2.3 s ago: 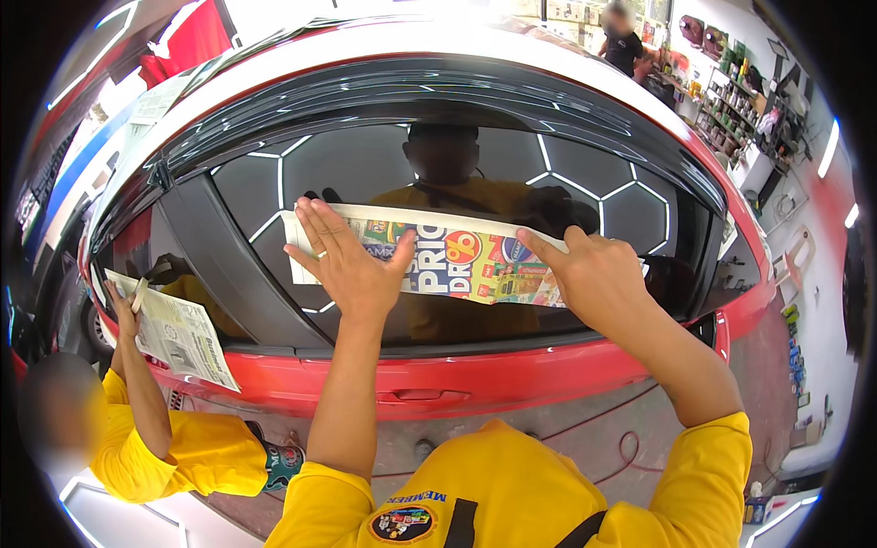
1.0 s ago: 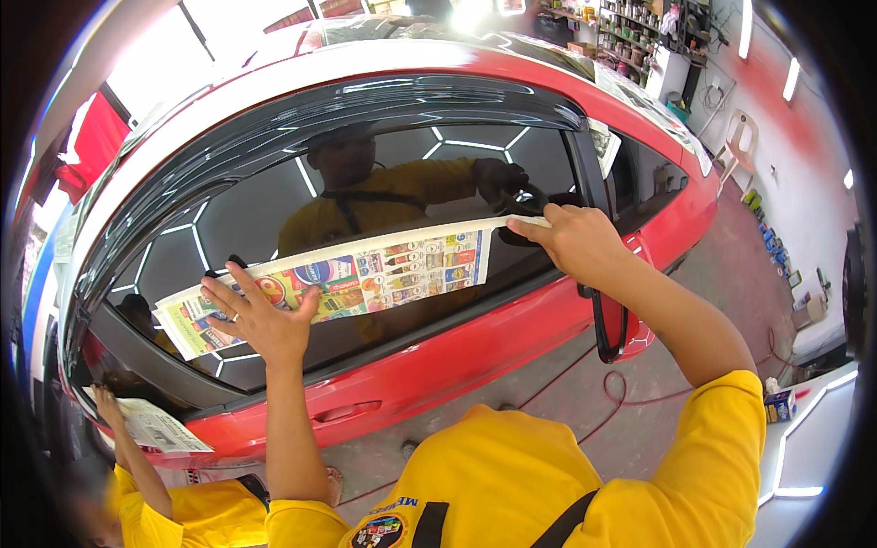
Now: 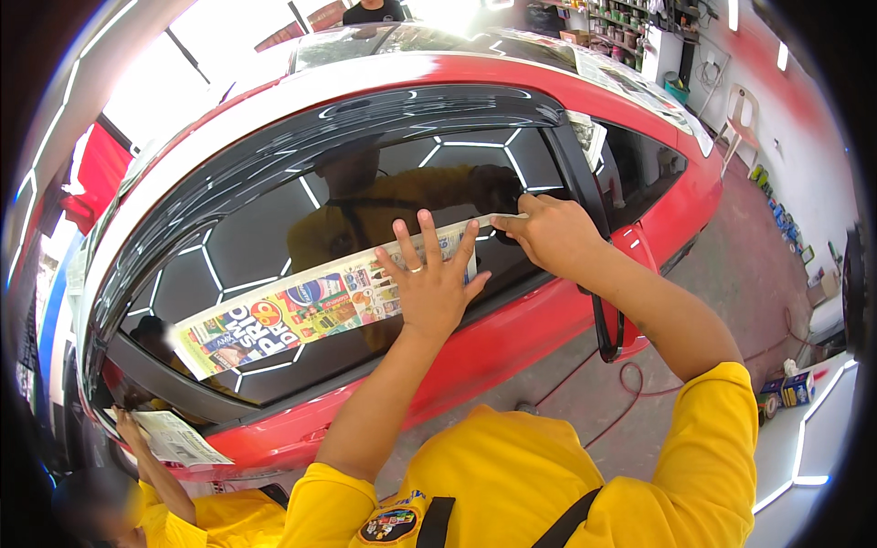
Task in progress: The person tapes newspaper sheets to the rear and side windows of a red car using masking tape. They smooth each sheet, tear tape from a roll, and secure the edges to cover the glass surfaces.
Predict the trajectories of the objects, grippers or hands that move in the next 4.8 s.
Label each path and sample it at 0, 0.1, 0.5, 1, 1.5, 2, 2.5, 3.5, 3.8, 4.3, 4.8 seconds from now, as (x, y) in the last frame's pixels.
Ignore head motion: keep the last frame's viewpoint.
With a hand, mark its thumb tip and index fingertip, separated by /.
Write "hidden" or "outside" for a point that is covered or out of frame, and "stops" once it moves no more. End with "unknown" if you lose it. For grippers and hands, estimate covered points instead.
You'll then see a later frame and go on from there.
masking tape roll: hidden hidden (532, 289) (549, 369) (498, 374) (533, 408) (518, 411) (495, 295) (545, 231) (520, 188) (527, 188)
folded black-and-white newspaper sheet: hidden hidden hidden (170, 131) (170, 131) (191, 116) (190, 121) (303, 367) (356, 357) (319, 302) (318, 301)
left hand: (484, 275)/(474, 223) (485, 274)/(476, 220) (506, 273)/(489, 218) (272, 318)/(230, 292) (113, 186)/(112, 167) (132, 173)/(135, 171) (135, 167)/(136, 171) (300, 427)/(287, 402) (243, 370)/(239, 356) (185, 327)/(182, 320) (179, 337)/(179, 327)
right hand: (517, 232)/(496, 219) (517, 236)/(499, 222) (537, 269)/(533, 248) (547, 348)/(557, 319) (491, 355)/(498, 327) (528, 387)/(539, 366) (508, 390)/(521, 366) (411, 376)/(411, 353) (500, 313)/(506, 292) (481, 235)/(489, 224) (500, 233)/(483, 221)

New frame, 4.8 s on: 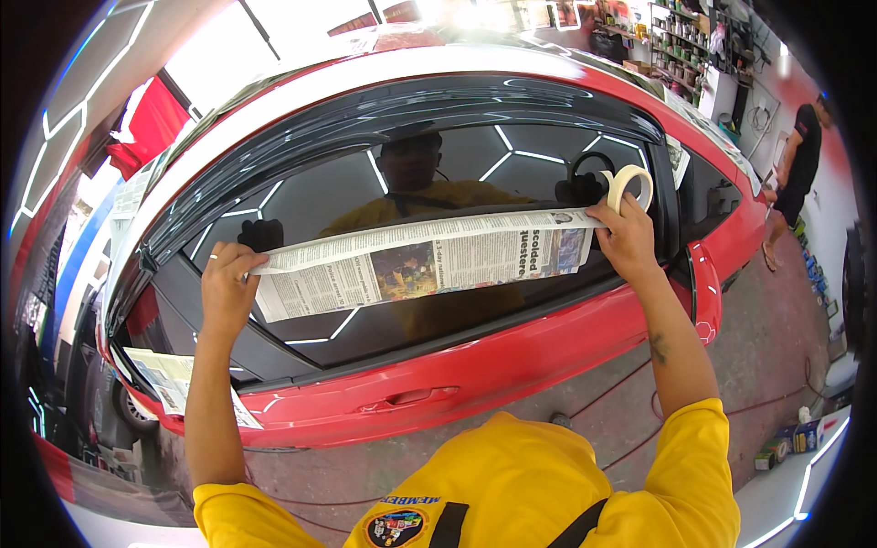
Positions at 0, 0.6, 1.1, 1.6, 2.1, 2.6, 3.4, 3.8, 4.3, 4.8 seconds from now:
masking tape roll: (630, 189) (628, 201) (638, 221) (617, 254) (612, 258) (610, 259) (622, 254) (628, 254) (629, 250) (551, 374)
folded black-and-white newspaper sheet: (425, 259) (425, 261) (419, 262) (424, 260) (423, 257) (422, 257) (423, 255) (406, 260) (416, 256) (449, 326)
left hand: (255, 271)/(260, 259) (257, 272)/(263, 256) (264, 275)/(263, 253) (299, 267)/(264, 250) (446, 256)/(446, 219) (443, 260)/(447, 221) (444, 263)/(448, 222) (361, 276)/(346, 231) (337, 295)/(308, 270) (481, 318)/(476, 286)
right hand: (602, 225)/(592, 210) (596, 225)/(589, 215) (592, 236)/(591, 214) (535, 236)/(588, 214) (532, 236)/(587, 215) (536, 237)/(599, 217) (561, 239)/(594, 206) (570, 237)/(600, 205) (569, 242)/(579, 237) (482, 426)/(486, 401)

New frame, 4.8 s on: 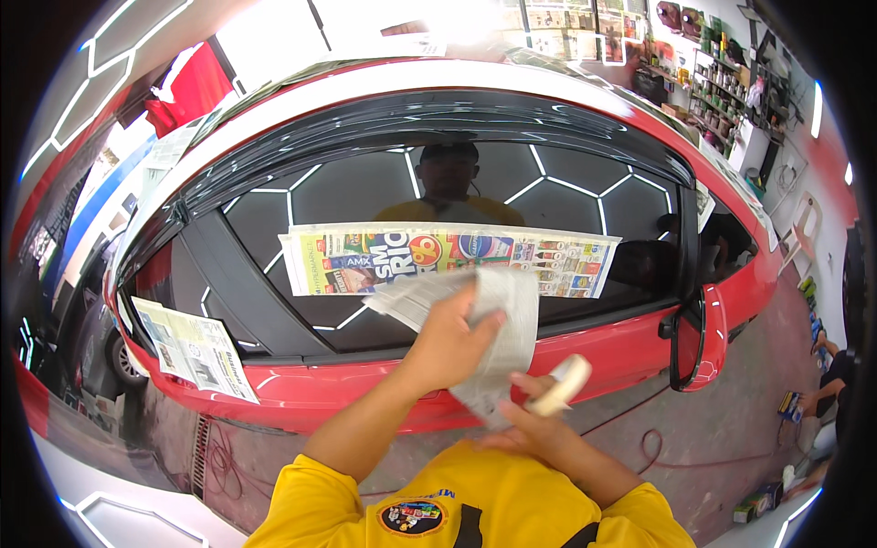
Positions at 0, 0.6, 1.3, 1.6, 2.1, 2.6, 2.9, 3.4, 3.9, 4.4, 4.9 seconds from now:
masking tape roll: (560, 386) (606, 259) (636, 232) (599, 280) (656, 262) (507, 189) (504, 190) (489, 202) (461, 201) (475, 195) (470, 240)
folded black-and-white newspaper sheet: (480, 322) (476, 334) (452, 263) (462, 260) (464, 264) (458, 250) (465, 257) (464, 266) stops
left hand: (504, 323)/(504, 293) (394, 313)/(397, 299) (481, 276)/(479, 232) (481, 277)/(476, 232) (495, 279)/(493, 232) (494, 283)/(475, 228) (398, 266)/(365, 217) (440, 227)/(438, 201) (293, 228)/(290, 228) (316, 226)/(314, 227) (312, 224)/(312, 225)
right hand: (487, 428)/(496, 403) (554, 316)/(567, 309) (568, 241)/(586, 229) (534, 273)/(556, 240) (630, 272)/(658, 255) (479, 218)/(488, 212) (478, 229)/(476, 204) (469, 237)/(470, 211) (448, 241)/(458, 229) (466, 235)/(469, 222) (482, 232)/(497, 233)

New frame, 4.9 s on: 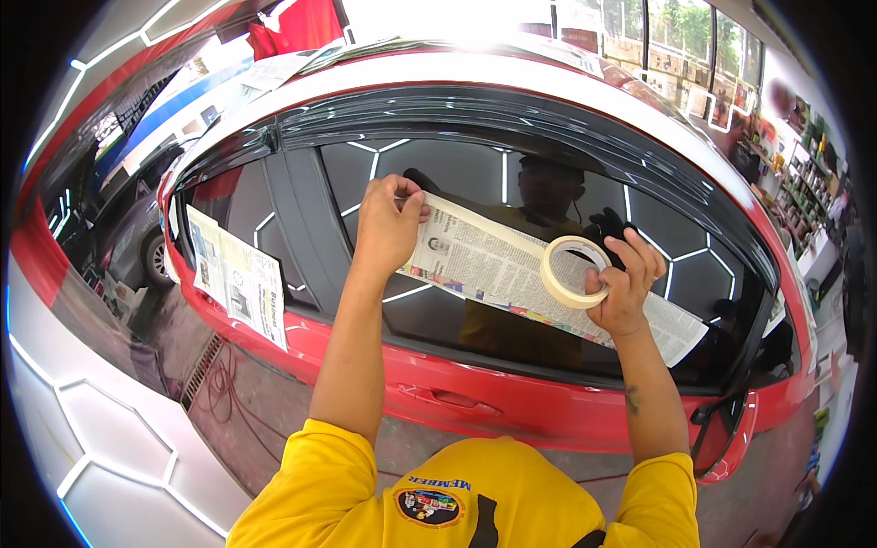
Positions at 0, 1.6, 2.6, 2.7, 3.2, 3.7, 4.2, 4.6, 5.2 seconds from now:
masking tape roll: (575, 271) (684, 323) (667, 331) (667, 337) (706, 353) (735, 366) (713, 377) (692, 387) (658, 401)
left hand: (418, 193)/(415, 193) (498, 260)/(425, 194) (581, 302)/(545, 233) (579, 300)/(543, 232) (586, 304)/(557, 235) (610, 326)/(613, 270) (630, 344)/(647, 291) (668, 361)/(697, 319) (669, 362)/(684, 312)
right hand: (590, 267)/(604, 274) (655, 346)/(640, 317) (657, 349)/(641, 319) (659, 353)/(646, 323) (661, 332)/(650, 296) (726, 378)/(720, 356) (719, 354)/(710, 330) (715, 353)/(710, 330) (655, 420)/(656, 402)

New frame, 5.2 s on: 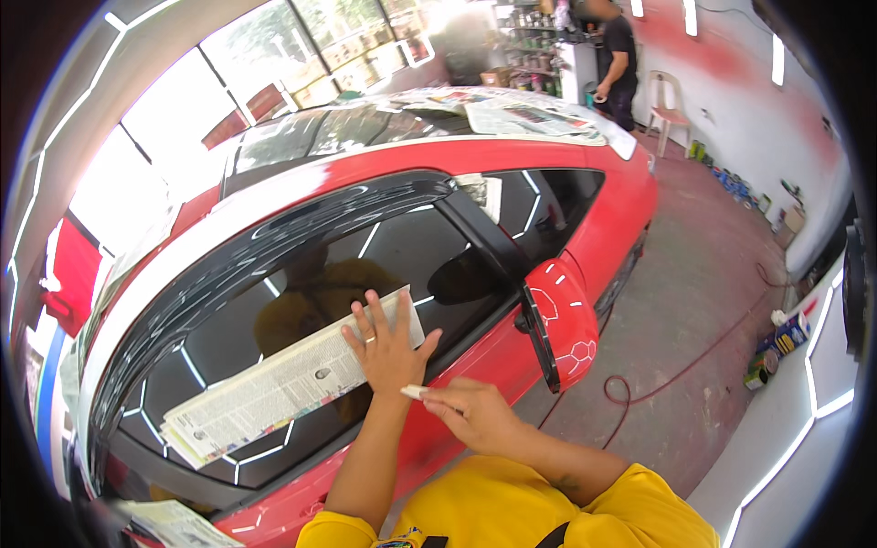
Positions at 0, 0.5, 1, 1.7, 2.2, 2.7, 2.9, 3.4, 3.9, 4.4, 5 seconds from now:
masking tape roll: (422, 393) (479, 442) (465, 437) (522, 392) (415, 340) (426, 249) (432, 251) (449, 257) (455, 267) (469, 306) (462, 322)
folded newspaper sheet with yellow column: hidden hidden (125, 264) (132, 260) (340, 478) (279, 390) (284, 389) (289, 385) (289, 384) (293, 381) (298, 370)
left hand: (434, 335)/(397, 294) (255, 407)/(211, 388) (102, 301)/(92, 285) (149, 313)/(146, 299) (284, 494)/(275, 477) (179, 420)/(178, 415) (178, 418)/(177, 409) (176, 425)/(175, 415) (179, 423)/(178, 413) (197, 430)/(179, 410) (307, 376)/(284, 350)
right hand: (434, 409)/(424, 393) (472, 432)/(471, 424) (453, 412)/(451, 392) (409, 426)/(438, 364) (422, 436)/(424, 415) (406, 314)/(413, 300) (414, 302)/(411, 283) (431, 298)/(416, 294) (433, 300)/(415, 296) (405, 330)/(413, 299) (387, 340)/(412, 298)

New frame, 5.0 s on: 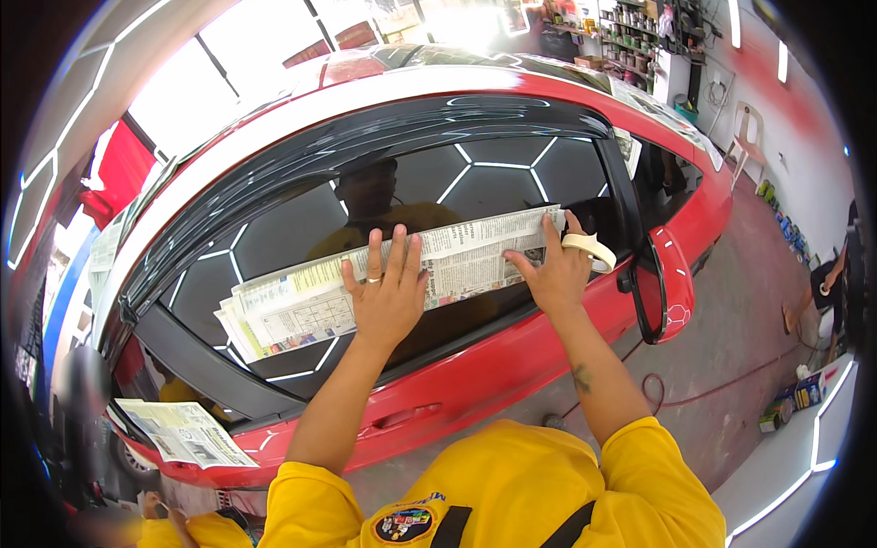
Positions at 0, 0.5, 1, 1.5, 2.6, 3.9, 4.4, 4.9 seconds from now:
masking tape roll: (589, 252) (602, 253) (487, 283) (585, 254) (523, 364) (533, 203) (580, 200) (616, 228)
folded newspaper sheet with yellow column: (404, 269) (403, 270) (400, 276) (407, 272) (450, 356) (404, 279) (399, 277) (409, 274)
left hand: (419, 274)/(412, 236) (430, 282)/(421, 238) (419, 284)/(412, 240) (415, 286)/(405, 241) (436, 364)/(436, 322) (403, 290)/(391, 254) (402, 285)/(382, 242) (414, 282)/(387, 235)
right hand: (510, 255)/(547, 219) (530, 251)/(559, 216) (418, 292)/(427, 240) (526, 241)/(545, 207) (473, 441)/(457, 406) (460, 233)/(482, 229) (516, 236)/(532, 228) (520, 226)/(534, 212)

